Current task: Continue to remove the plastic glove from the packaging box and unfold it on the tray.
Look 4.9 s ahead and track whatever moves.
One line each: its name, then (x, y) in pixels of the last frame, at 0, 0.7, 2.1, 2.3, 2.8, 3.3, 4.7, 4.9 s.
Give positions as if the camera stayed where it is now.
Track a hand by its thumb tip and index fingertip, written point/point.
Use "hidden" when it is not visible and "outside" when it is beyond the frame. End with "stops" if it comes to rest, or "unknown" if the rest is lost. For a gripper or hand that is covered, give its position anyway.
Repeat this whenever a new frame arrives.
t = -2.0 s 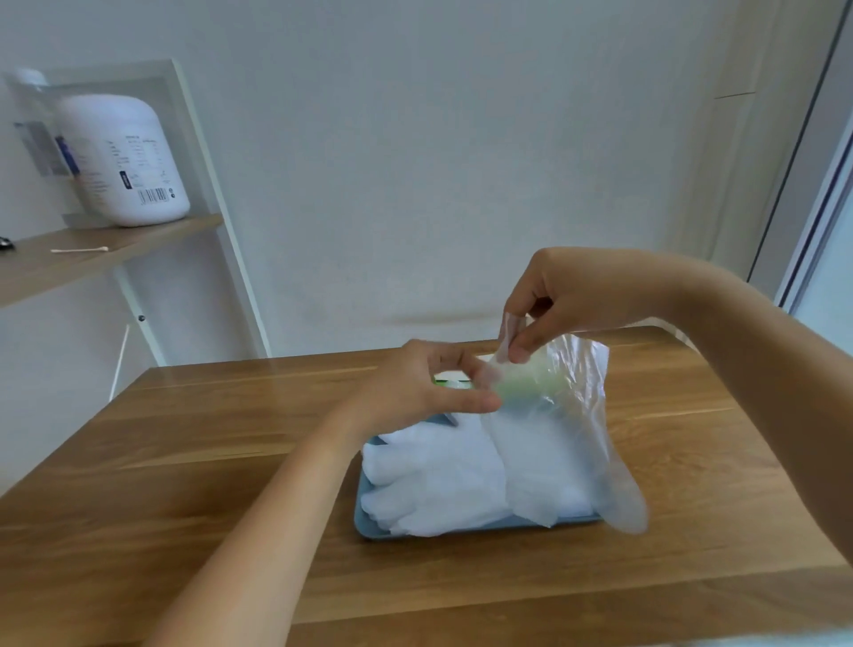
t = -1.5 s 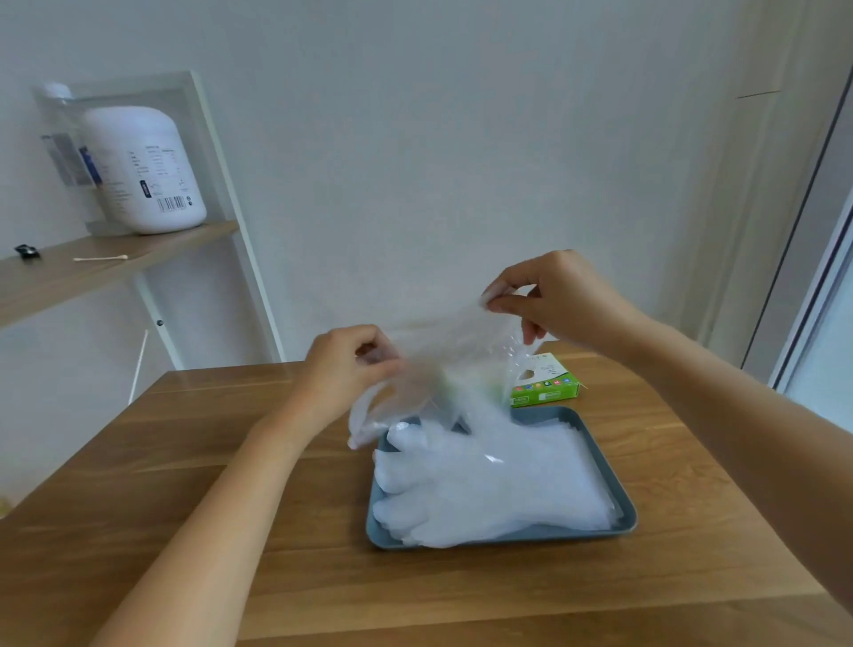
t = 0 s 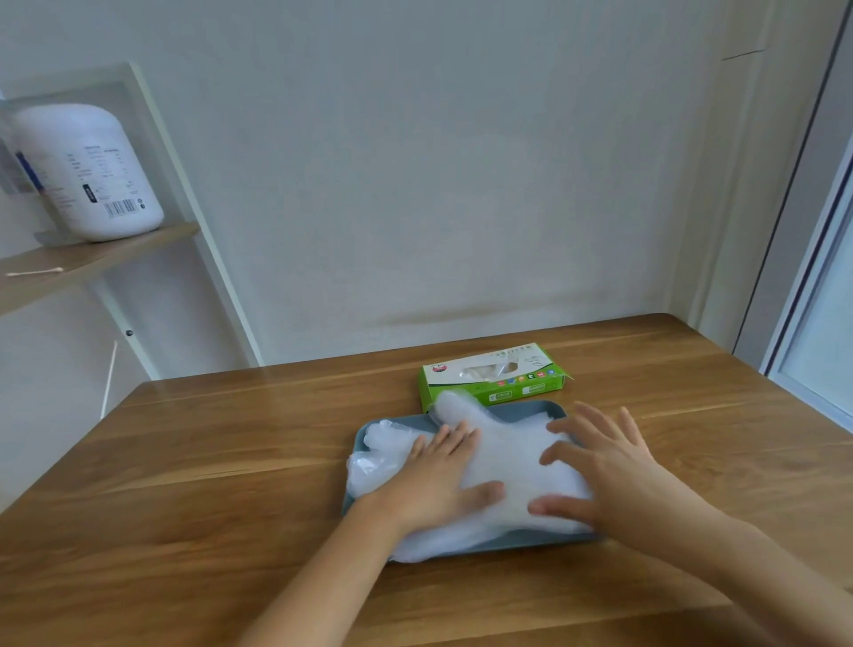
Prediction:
left hand: (503, 486)/(478, 424) (428, 532)/(417, 429) (442, 396)/(440, 360) (451, 394)/(444, 358) (451, 393)/(445, 356) (452, 394)/(449, 356) (482, 321)/(481, 328) (478, 312)/(478, 319)
right hand: (527, 504)/(524, 463) (557, 519)/(513, 431) (481, 373)/(482, 375) (489, 360)/(489, 364) (480, 372)/(479, 374) (526, 330)/(512, 335) (486, 335)/(497, 319) (504, 341)/(492, 342)

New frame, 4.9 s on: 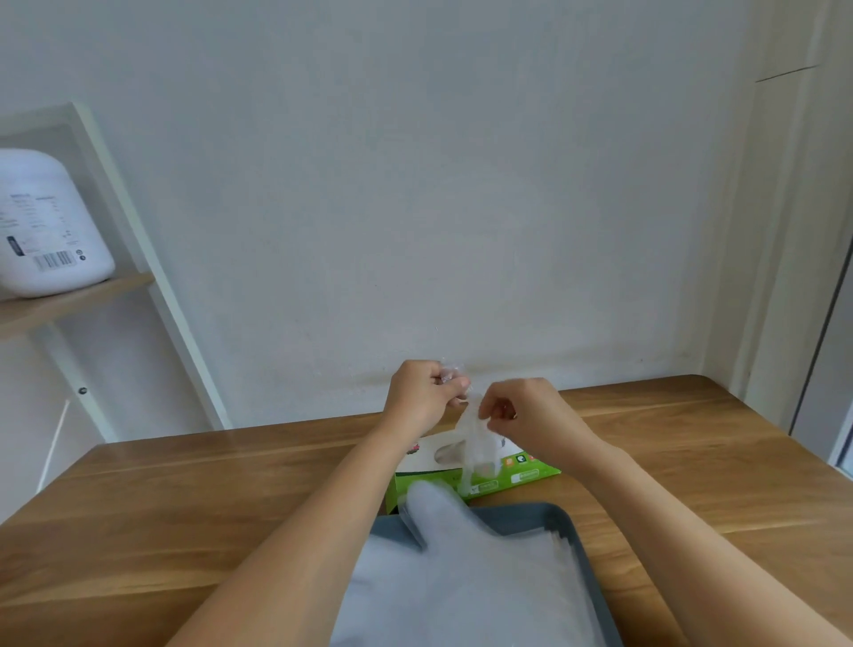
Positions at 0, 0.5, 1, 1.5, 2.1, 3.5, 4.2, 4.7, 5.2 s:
green and white glove box: (473, 466) (470, 465) (458, 437) (515, 475) (521, 467) (494, 498) stops
clear plastic glove: (477, 430) (487, 433) (472, 406) (509, 439) (573, 356) (238, 623) outside outside outside
left hand: (466, 382)/(465, 391) (481, 382)/(483, 377) (457, 354)/(463, 348) (514, 419)/(513, 402) (501, 455)/(500, 435) (283, 477)/(345, 442) (304, 587)/(310, 564) (266, 595)/(228, 515) outside/(461, 555)
right hand: (497, 419)/(482, 421) (499, 392)/(491, 373) (499, 439)/(499, 448) (515, 409)/(528, 433) (580, 266)/(570, 264) (404, 489)/(408, 512) (465, 575)/(439, 491) (509, 594)/(489, 529) (491, 559)/(489, 489)

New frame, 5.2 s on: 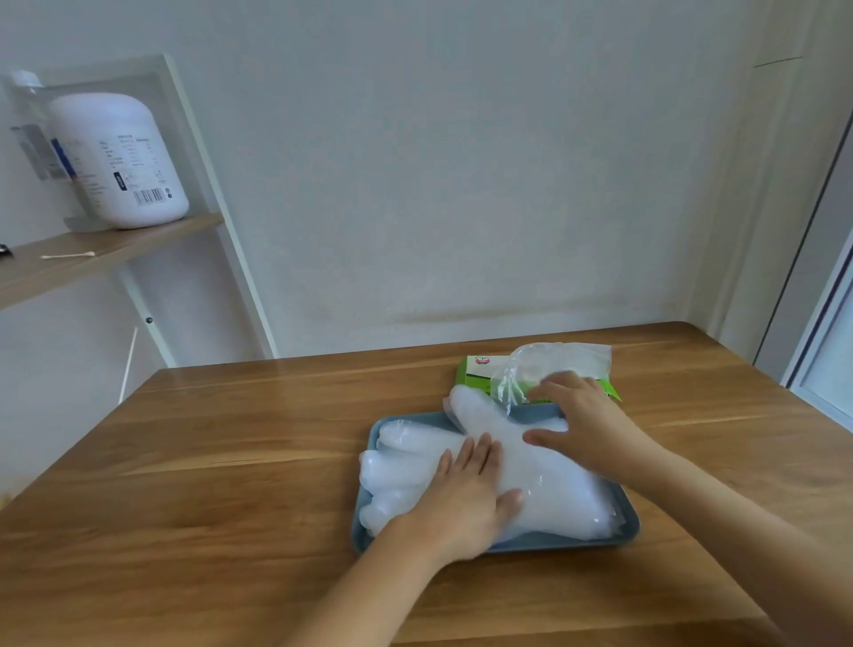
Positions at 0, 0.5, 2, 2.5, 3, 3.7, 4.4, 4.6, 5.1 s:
clear plastic glove: (486, 478) (492, 477) (482, 502) (482, 502) hidden hidden hidden hidden hidden
clear plastic glove: (549, 364) (549, 364) (548, 379) (431, 435) (468, 482) (487, 483) (479, 483) (484, 484) (486, 498)
left hand: (516, 486)/(496, 435) (476, 518)/(441, 433) (514, 370)/(509, 370) (398, 397)/(384, 410) (420, 425)/(402, 440) (527, 463)/(514, 419) (521, 493)/(493, 425) (509, 505)/(483, 427) (453, 479)/(427, 429)
right hand: (523, 430)/(520, 387) (546, 505)/(523, 430) (505, 307)/(517, 317) (515, 395)/(516, 415) (538, 448)/(555, 469) (550, 456)/(565, 474) (504, 483)/(486, 430) (523, 514)/(501, 436) (542, 394)/(528, 391)

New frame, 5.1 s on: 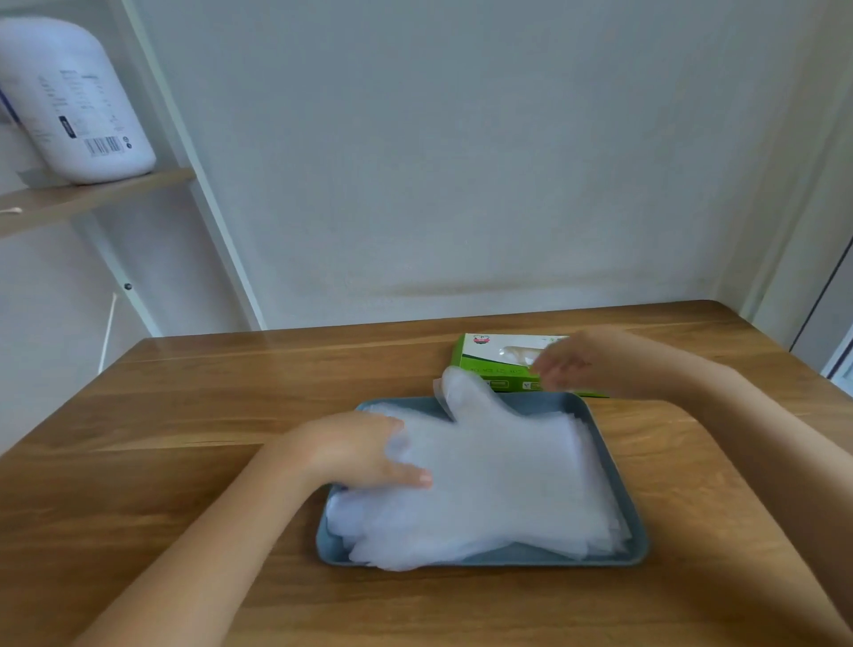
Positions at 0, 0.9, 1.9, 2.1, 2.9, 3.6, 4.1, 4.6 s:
clear plastic glove: hidden hidden (533, 319) (490, 360) (435, 375) (396, 358) (417, 372) (446, 412)
left hand: (436, 475)/(414, 415) (509, 382)/(501, 336) (507, 328)/(528, 305) (487, 322)/(508, 308) (386, 343)/(402, 334) (353, 335)/(366, 330) (333, 313)/(354, 321) (421, 368)/(424, 316)
right hand: (544, 382)/(528, 377) (523, 365)/(517, 370) (573, 236)/(566, 251) (513, 289)/(526, 298) (425, 485)/(401, 339) (365, 473)/(370, 315) (393, 309)/(412, 343) (365, 346)/(396, 330)

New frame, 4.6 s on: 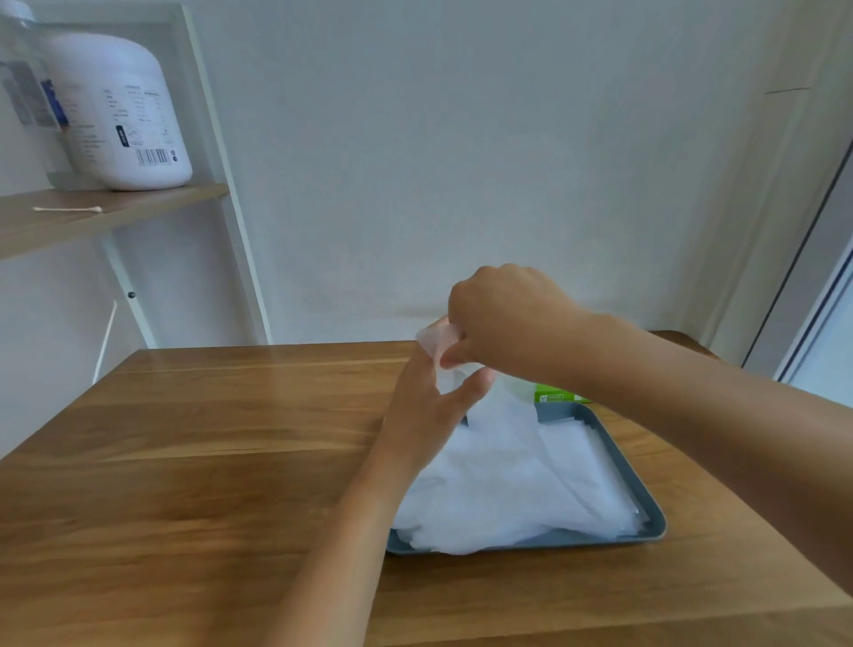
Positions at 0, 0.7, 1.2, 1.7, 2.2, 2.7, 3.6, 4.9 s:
clear plastic glove: (490, 414) (466, 451) (482, 478) (495, 478) (499, 476) (503, 483) (499, 499) (499, 499)
left hand: (497, 366)/(489, 324) (441, 387)/(438, 407) (423, 381)/(419, 377) (557, 497)/(539, 439) (544, 494)/(496, 407) (481, 533)/(461, 421) (520, 373)/(516, 348) (500, 354)/(489, 364)
right hand: (438, 349)/(478, 333) (537, 354)/(521, 398) (559, 418)/(568, 449) (551, 429)/(579, 454) (538, 439)/(535, 397) (606, 529)/(546, 433) (531, 377)/(530, 378) (513, 364)/(503, 393)

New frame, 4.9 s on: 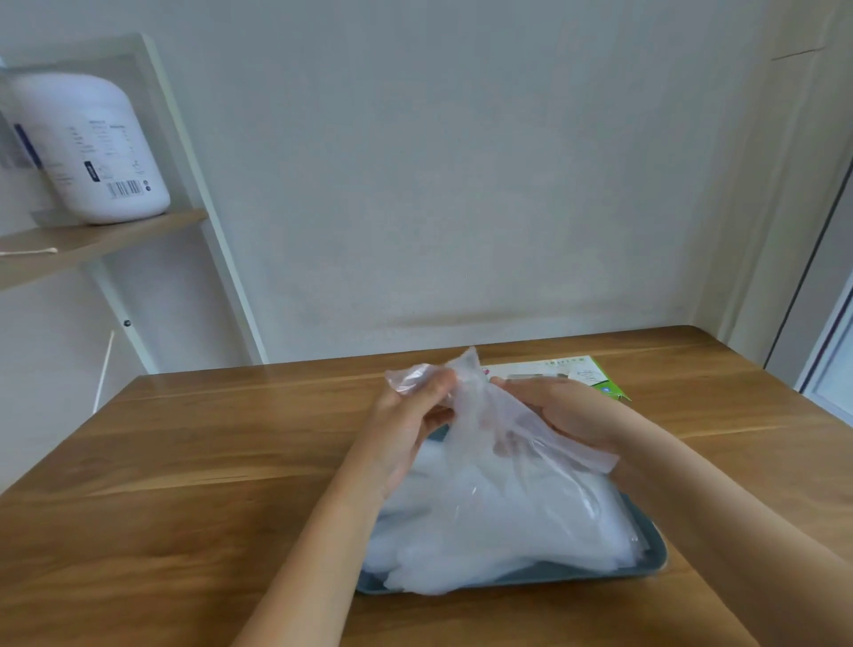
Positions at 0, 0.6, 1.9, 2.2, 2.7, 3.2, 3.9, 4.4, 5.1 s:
clear plastic glove: (500, 427) (434, 402) (475, 392) (483, 402) (482, 494) (501, 499) (493, 498) (500, 506) (500, 506)
left hand: (470, 374)/(462, 384) (387, 365)/(399, 373) (450, 393)/(464, 395) (427, 393)/(412, 418) (398, 440)/(389, 441) (517, 504)/(509, 451) (516, 543)/(473, 432) (459, 483)/(437, 425) (484, 374)/(488, 354)
right hand: (489, 382)/(479, 414) (475, 452)/(470, 347) (423, 294)/(461, 342) (503, 279)/(501, 332) (547, 449)/(523, 453) (540, 456)/(542, 431) (542, 549)/(514, 460) (539, 397)/(539, 400) (509, 380)/(514, 385)

